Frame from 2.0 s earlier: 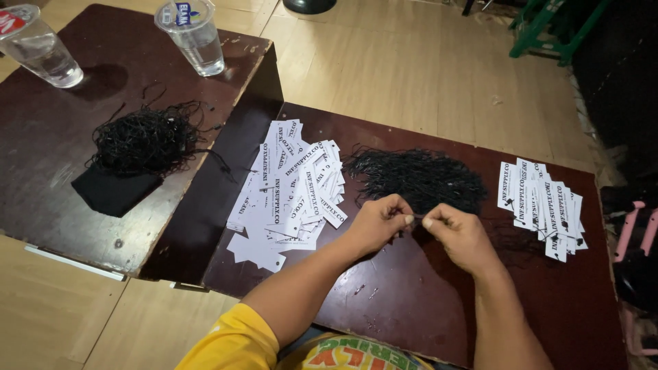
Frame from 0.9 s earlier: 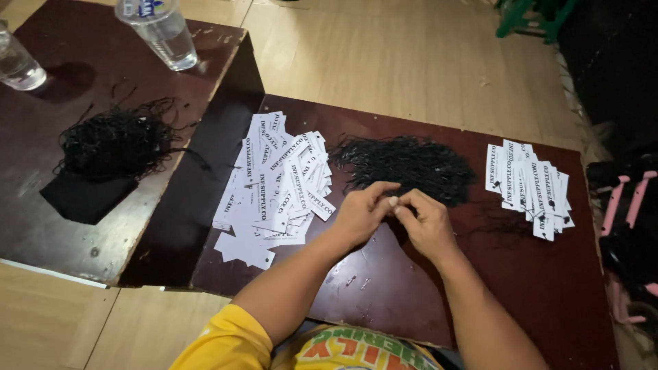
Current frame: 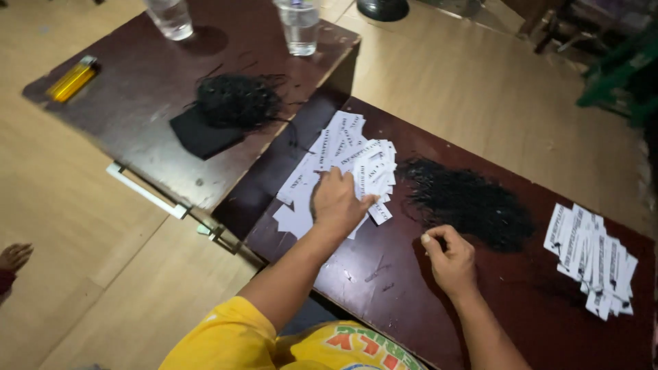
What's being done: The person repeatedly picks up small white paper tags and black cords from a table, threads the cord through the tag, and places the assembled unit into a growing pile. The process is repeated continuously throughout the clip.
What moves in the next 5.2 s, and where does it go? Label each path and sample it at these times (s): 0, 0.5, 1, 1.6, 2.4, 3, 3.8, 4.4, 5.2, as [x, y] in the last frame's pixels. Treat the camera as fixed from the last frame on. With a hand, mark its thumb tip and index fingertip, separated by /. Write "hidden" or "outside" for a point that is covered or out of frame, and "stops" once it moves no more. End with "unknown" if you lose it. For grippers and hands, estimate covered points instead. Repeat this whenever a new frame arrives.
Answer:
white printed paper tag: hidden [354, 170] [339, 171] [406, 189] [463, 242] [454, 235] [453, 245] [455, 248] [469, 201]
thin black cord: [424, 241] [414, 241] [417, 241] [429, 236] [476, 224] [472, 224] [458, 224] [458, 225] [455, 215]
left hand: [371, 199]/[350, 185] [358, 187]/[345, 189] [340, 168]/[339, 170] [398, 208]/[399, 201] [463, 222]/[466, 217] [462, 225]/[470, 213] [450, 226]/[454, 221] [452, 224]/[452, 227] [434, 188]/[433, 195]
right hand: [427, 236]/[426, 237] [418, 237]/[416, 238] [421, 238]/[419, 241] [433, 230]/[431, 231] [477, 221]/[475, 224] [476, 221]/[477, 225] [467, 223]/[465, 227] [467, 224]/[463, 226] [477, 222]/[480, 221]

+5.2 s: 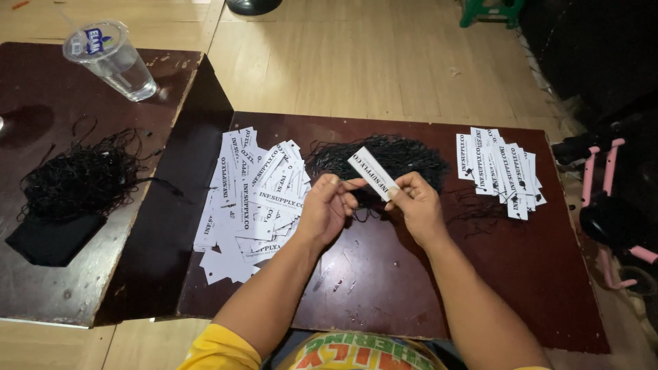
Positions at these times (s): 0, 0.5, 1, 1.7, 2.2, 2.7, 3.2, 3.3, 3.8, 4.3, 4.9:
white printed paper tag: [374, 175] [401, 155] [431, 147] [458, 148] [555, 178] [529, 184] [525, 180] stops
thin black cord: [368, 193] [371, 185] [420, 188] [445, 190] [527, 214] [502, 219] hidden hidden hidden hidden hidden
thin black cord: hidden hidden hidden hidden hidden hidden [399, 204] [398, 204] [401, 210] [398, 225] [421, 202]
left hand: [337, 177]/[339, 185] [334, 176]/[335, 180] [373, 214]/[376, 211] [366, 200]/[368, 194] [365, 203]/[368, 198] [367, 204]/[369, 199] [373, 209]/[376, 203] [374, 211]/[376, 204] [376, 213]/[376, 209] [396, 231]/[402, 209] [366, 196]/[366, 198]
right hand: [390, 190]/[393, 187] [412, 176]/[414, 174] [432, 171]/[434, 171] [456, 173]/[457, 173] [557, 205]/[562, 200] [541, 204]/[554, 197] [426, 213]/[423, 205] [426, 213]/[423, 204] [426, 215]/[430, 214] [401, 226]/[401, 226] [469, 205]/[472, 199]

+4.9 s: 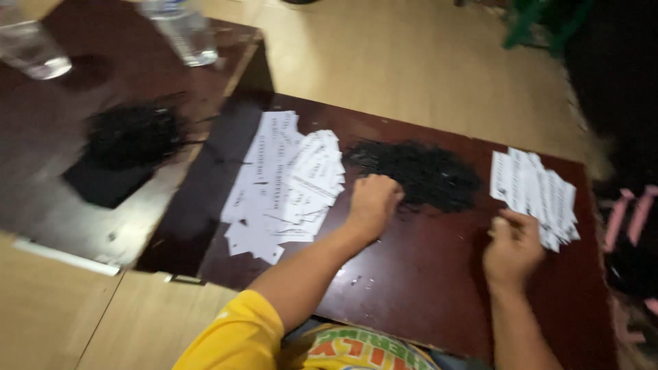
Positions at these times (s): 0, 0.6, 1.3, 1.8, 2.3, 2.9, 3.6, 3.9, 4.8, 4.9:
white printed paper tag: [311, 191] [311, 191] [311, 191] [311, 191] [311, 191] [311, 191] [313, 183] [367, 196] [396, 210] [396, 212]
thin black cord: [452, 211] [429, 217] [420, 235] [419, 206] [410, 205] [395, 216] [390, 218] [394, 218] [403, 218] [404, 217]
left hand: [398, 195]/[397, 197] [406, 205]/[410, 198] [421, 234]/[429, 214] [402, 203]/[405, 192] [394, 198]/[390, 192] [294, 200]/[279, 198] [297, 183]/[290, 191] [354, 179]/[358, 169] [395, 186]/[393, 179] [397, 186]/[395, 179]
right hand: [501, 221]/[505, 216] [455, 229]/[446, 225] [421, 238]/[418, 239] [443, 194]/[440, 195] [418, 201]/[418, 198] [402, 209]/[402, 209] [395, 215]/[394, 214] [404, 211]/[401, 213] stops

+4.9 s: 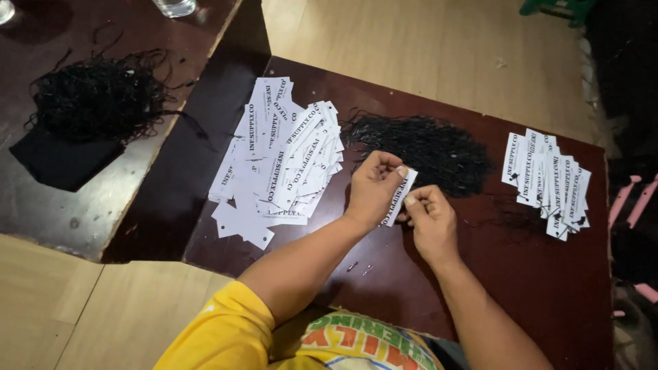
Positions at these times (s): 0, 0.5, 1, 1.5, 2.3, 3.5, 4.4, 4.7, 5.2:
white printed paper tag: [398, 197] [414, 200] [411, 202] [413, 210] [403, 217] [436, 171] [525, 148] [538, 149] [593, 158]
thin black cord: [406, 203] [425, 197] [429, 192] [428, 194] [422, 199] [417, 186] [445, 188] [488, 190] [530, 203]
left hand: [401, 171]/[399, 163] [418, 184]/[421, 165] [420, 189]/[425, 173] [424, 197]/[429, 181] [418, 190]/[420, 193] [403, 178]/[404, 179] [401, 179]/[402, 180] [413, 198]/[415, 200] [416, 197]/[417, 194]
right hand: [410, 200]/[408, 198] [425, 193]/[427, 192] [434, 188]/[432, 186] [435, 187]/[432, 190] [425, 196]/[427, 199] [436, 192]/[437, 193] [504, 175]/[505, 177] [514, 176]/[518, 182] [557, 189]/[562, 193]

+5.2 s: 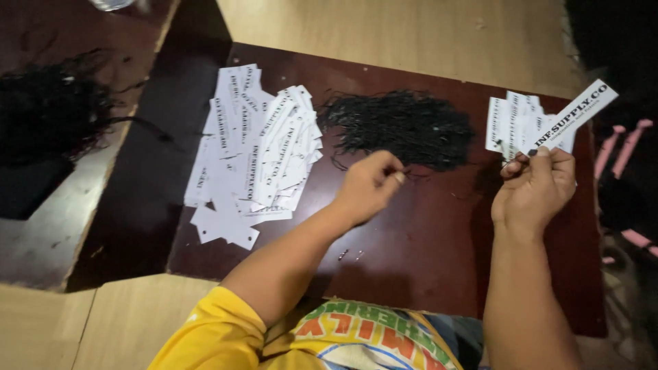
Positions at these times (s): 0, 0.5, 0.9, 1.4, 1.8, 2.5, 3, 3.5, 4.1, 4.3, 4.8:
white printed paper tag: [574, 116] [612, 161] [578, 165] [564, 158] stops
thin black cord: [514, 170] [563, 199] [539, 202] hidden hidden hidden hidden hidden hidden hidden hidden
thin black cord: hidden hidden hidden hidden [420, 175] [423, 170] [424, 172] [424, 182] [437, 168] [419, 175] [409, 201]
left hand: [399, 177]/[400, 173] [394, 169]/[398, 161] [394, 171]/[397, 161] [390, 164]/[393, 155] [406, 191]/[399, 190] [398, 173]/[403, 170] [398, 172]/[403, 170] [411, 189]/[420, 163] [381, 151]/[379, 153] [392, 159]/[392, 161] [412, 196]/[422, 169]
right hand: [541, 152]/[545, 156] [591, 194]/[606, 185] [577, 192]/[592, 184] [494, 180]/[494, 175] [435, 173]/[435, 170] [448, 174]/[453, 173] [447, 175]/[447, 171] [428, 185]/[428, 185] [494, 166]/[493, 162] [446, 183]/[444, 180] [407, 201]/[407, 199]

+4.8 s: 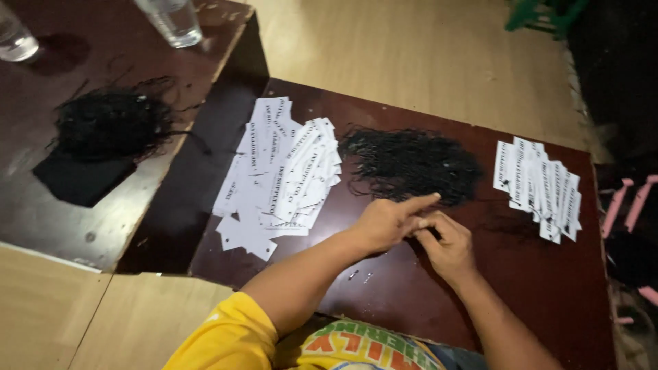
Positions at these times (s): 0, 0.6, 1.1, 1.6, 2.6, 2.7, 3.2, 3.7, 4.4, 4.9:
white printed paper tag: hidden hidden hidden hidden [301, 138] [304, 139] [316, 152] [358, 164] [376, 197] [400, 188]
thin black cord: [419, 226] [412, 225] [411, 225] [381, 213] [359, 192] [359, 191] [357, 192] [377, 179] [400, 186] [431, 180]
left hand: [422, 222]/[433, 197] [314, 142]/[302, 130] [302, 150]/[281, 142] [303, 140]/[286, 143] [299, 130]/[298, 130] [305, 131]/[302, 129] [322, 141]/[312, 132] [358, 159]/[350, 158] [383, 192]/[389, 184] [406, 184]/[414, 165]
right hand: [417, 226]/[417, 224] [415, 223]/[410, 224] [414, 222]/[409, 222] [384, 212]/[382, 217] [362, 188]/[360, 189] [364, 188]/[361, 188] [360, 187]/[357, 190] [379, 177]/[376, 178] [400, 182]/[400, 188] [435, 177]/[433, 183]

